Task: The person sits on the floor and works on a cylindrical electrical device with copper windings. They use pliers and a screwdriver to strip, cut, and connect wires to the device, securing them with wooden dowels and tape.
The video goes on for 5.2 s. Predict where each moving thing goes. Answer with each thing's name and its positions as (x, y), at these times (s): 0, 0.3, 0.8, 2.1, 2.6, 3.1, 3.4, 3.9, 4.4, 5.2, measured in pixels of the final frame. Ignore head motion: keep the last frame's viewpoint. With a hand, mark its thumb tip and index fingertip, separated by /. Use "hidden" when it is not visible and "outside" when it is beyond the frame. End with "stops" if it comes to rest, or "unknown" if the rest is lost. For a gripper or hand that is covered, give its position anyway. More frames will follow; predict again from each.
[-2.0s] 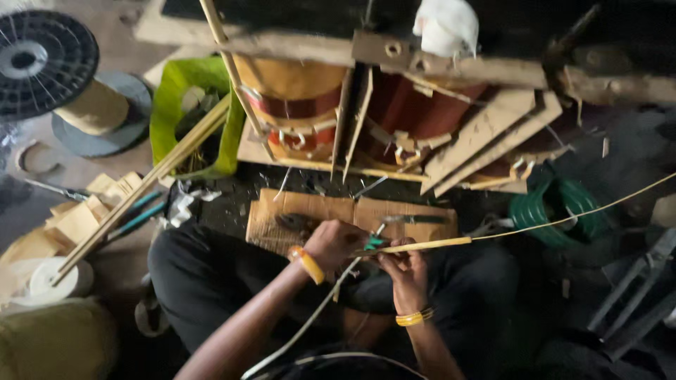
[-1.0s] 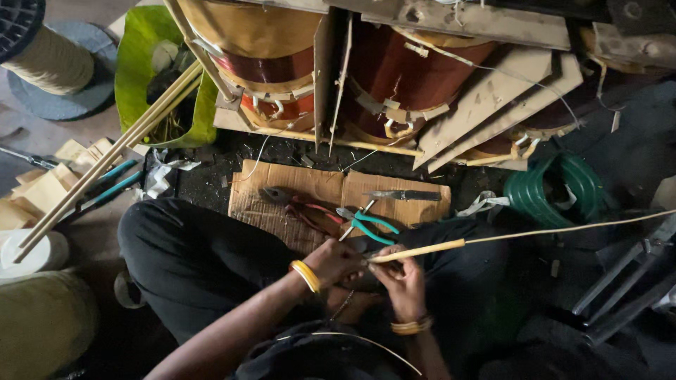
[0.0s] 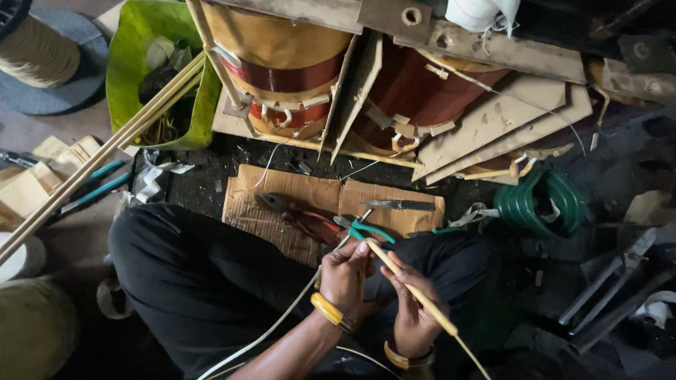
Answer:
long wire with tan paper sleeve: (417, 292) (416, 280) (404, 311) (319, 228) (364, 236) (367, 244) (362, 249) (355, 247) (347, 236) (342, 238)
knife with dark handle: (401, 205) (401, 205) (401, 205) (386, 200) (335, 268) (333, 275) (333, 288) (324, 279) (314, 270) (318, 274)
left hand: (366, 245)/(376, 248) (371, 237)/(381, 241) (329, 285)/(368, 259) (259, 275)/(279, 257) (321, 294)/(338, 269) (328, 304)/(342, 280) (320, 304)/(336, 281) (318, 297)/(331, 276) (311, 286)/(324, 266) (309, 292)/(321, 270)
right hand: (396, 277)/(399, 273) (405, 266)/(400, 257) (383, 242)/(375, 217) (397, 203)/(394, 197) (343, 293)/(343, 274) (356, 304)/(354, 281) (347, 308)/(344, 288) (341, 296)/(341, 277) (331, 296)/(332, 276) (332, 277)/(326, 286)

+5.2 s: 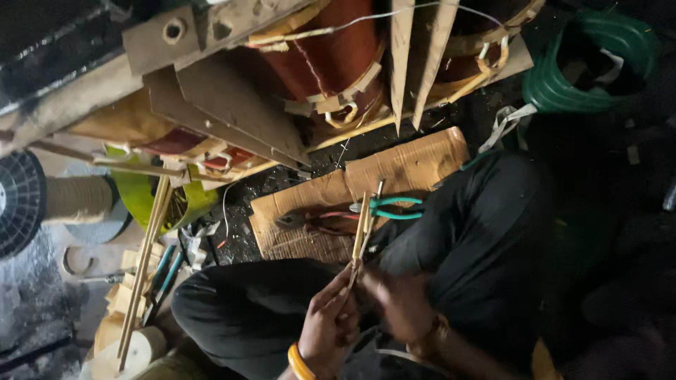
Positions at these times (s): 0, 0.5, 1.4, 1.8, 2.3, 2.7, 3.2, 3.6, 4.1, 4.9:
long wire with tan paper sleeve: (360, 227) (361, 227) (372, 247) (374, 249) (380, 247) (380, 250) (377, 251) (378, 245) (379, 229) (305, 255)
knife with dark handle: (358, 269) (363, 269) (387, 234) (387, 234) (391, 230) (392, 235) (389, 235) (395, 227) (397, 210) (354, 226)
small brown board with a hole: (161, 39) (161, 39) (161, 39) (161, 39) (161, 39) (161, 39) (161, 39) (161, 39) (161, 39) (124, 23)
left hand: (347, 293)/(355, 266) (346, 295)/(354, 267) (364, 285)/(363, 287) (366, 284)/(370, 293) (357, 292)/(369, 290) (369, 300)/(370, 308) (345, 295)/(349, 292) (344, 320)/(344, 310) (336, 306)/(337, 283) (258, 247)/(249, 244)
right hand: (371, 267)/(373, 276) (370, 282)/(366, 268) (367, 252)/(365, 257) (374, 255)/(367, 257) (380, 254)/(374, 257) (378, 260)/(375, 260) (376, 255)/(372, 256) (378, 250)/(375, 249) (381, 226)/(376, 228) (202, 66)/(151, 5)

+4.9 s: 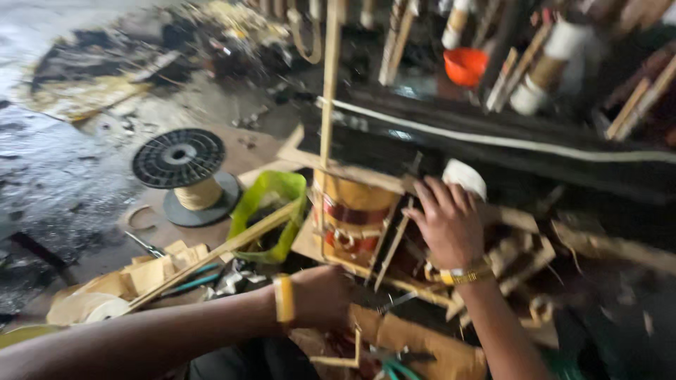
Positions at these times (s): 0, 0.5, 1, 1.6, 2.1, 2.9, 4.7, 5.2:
long wire with tan paper sleeve: (356, 350) (427, 240) (486, 255) (479, 292) (405, 372) (457, 359) hidden (398, 302)
small brown board with a hole: (414, 186) (457, 57) (416, 26) (430, 165) (412, 294) (463, 343) hidden hidden
left hand: (330, 317)/(325, 311) (409, 346)/(406, 340) (440, 364)/(438, 352) (447, 371)/(450, 350) outside/(390, 360) (457, 370)/(455, 357) unknown
right hand: (411, 212)/(420, 185) (471, 69)/(477, 45) (452, 24)/outside (468, 150)/(461, 139) (431, 305)/(432, 301) (478, 372)/(480, 363) (449, 239)/(450, 231) (486, 152)/(486, 150)

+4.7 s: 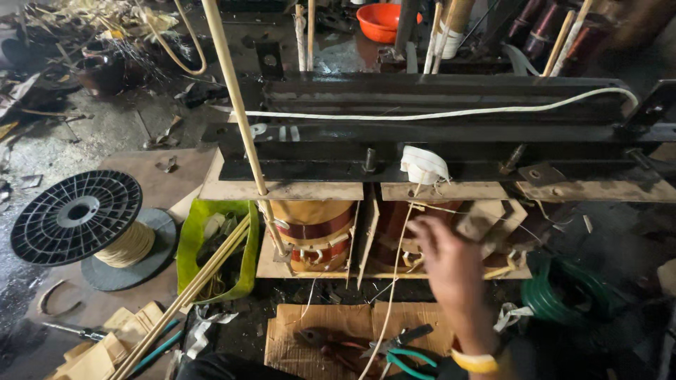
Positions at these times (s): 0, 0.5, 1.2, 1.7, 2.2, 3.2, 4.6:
long wire with tan paper sleeve: hidden (387, 311) (385, 268) (390, 270) (403, 255) (399, 263) (403, 249)
small brown board with a hole: hidden hidden hidden (407, 261) (413, 238) (409, 245) (415, 238)
right hand: (419, 225)/(417, 214) (439, 131)/(439, 130) (449, 276)/(444, 268) (380, 323)/(369, 313) (404, 284)/(399, 275) (385, 278)/(386, 272) (379, 273)/(383, 268)

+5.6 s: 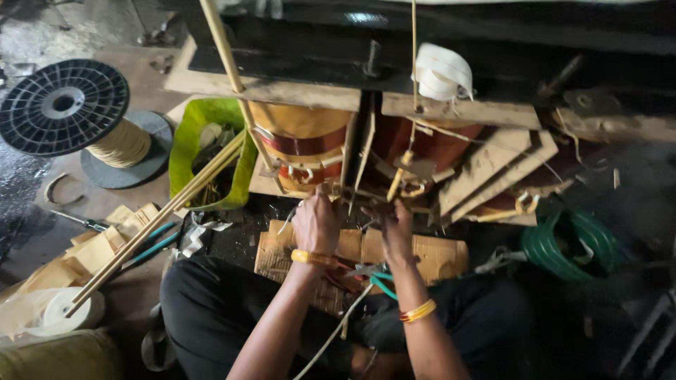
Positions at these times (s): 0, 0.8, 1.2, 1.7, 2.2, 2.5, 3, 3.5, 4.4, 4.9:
green-handled screwdriver: (87, 223) (87, 223) (87, 223) (87, 223) (87, 223) (87, 223) (87, 223) (45, 230) outside (391, 287)
white insulated cable: (333, 336) (333, 336) (260, 367) (323, 300) (242, 355) (334, 299) stops
tan paper strips: (97, 251) (97, 251) (97, 251) (97, 251) (97, 251) (97, 251) (97, 251) (133, 228) (119, 247) (119, 247)
left hand: (336, 197)/(330, 197) (345, 305)/(337, 298) (305, 318)/(315, 302) (293, 315)/(293, 304) (344, 305)/(342, 298) (228, 268)/(227, 266) (168, 231)/(174, 240) (125, 220)/(125, 231) outside (394, 340)/(396, 304)
right hand: (380, 200)/(382, 196) (388, 282)/(383, 263) (376, 301)/(374, 297) (335, 317)/(334, 310) (474, 250)/(478, 253) (292, 247)/(292, 245) (327, 250)/(325, 247) (404, 332)/(396, 319) (377, 300)/(373, 295) (391, 322)/(383, 303)

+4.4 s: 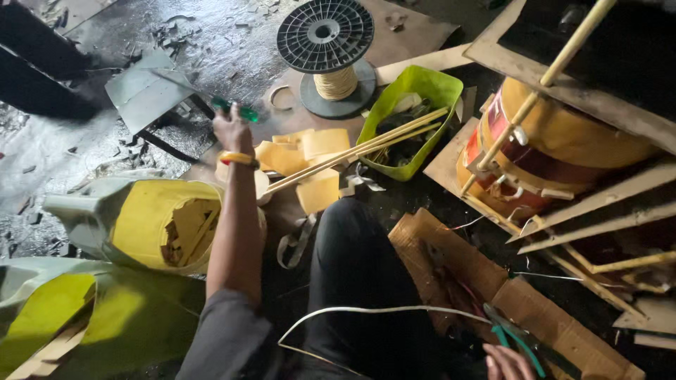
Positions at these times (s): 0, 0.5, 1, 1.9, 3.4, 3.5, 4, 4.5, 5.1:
long wire with tan paper sleeve: (623, 264) (623, 264) (663, 252) (635, 250) (602, 253) (595, 254) (590, 255) (579, 258) (617, 283)
small brown board with a hole: outside outside outside (656, 277) hidden hidden hidden hidden hidden
green-handled screwdriver: (217, 101) (538, 358) outside (663, 369) outside outside (667, 352) (647, 343) (632, 345)
left hand: (232, 88)/(237, 91) outside outside (633, 269)/(628, 245) (618, 282)/(626, 260) (614, 281)/(621, 259) (605, 277)/(599, 233) (588, 272)/(576, 258) (596, 279)/(579, 261)
right hand: (487, 348)/(484, 339) outside/(508, 360) outside outside/(635, 379) outside outside outside/(663, 348) (654, 379)/(635, 344) (646, 379)/(622, 349)

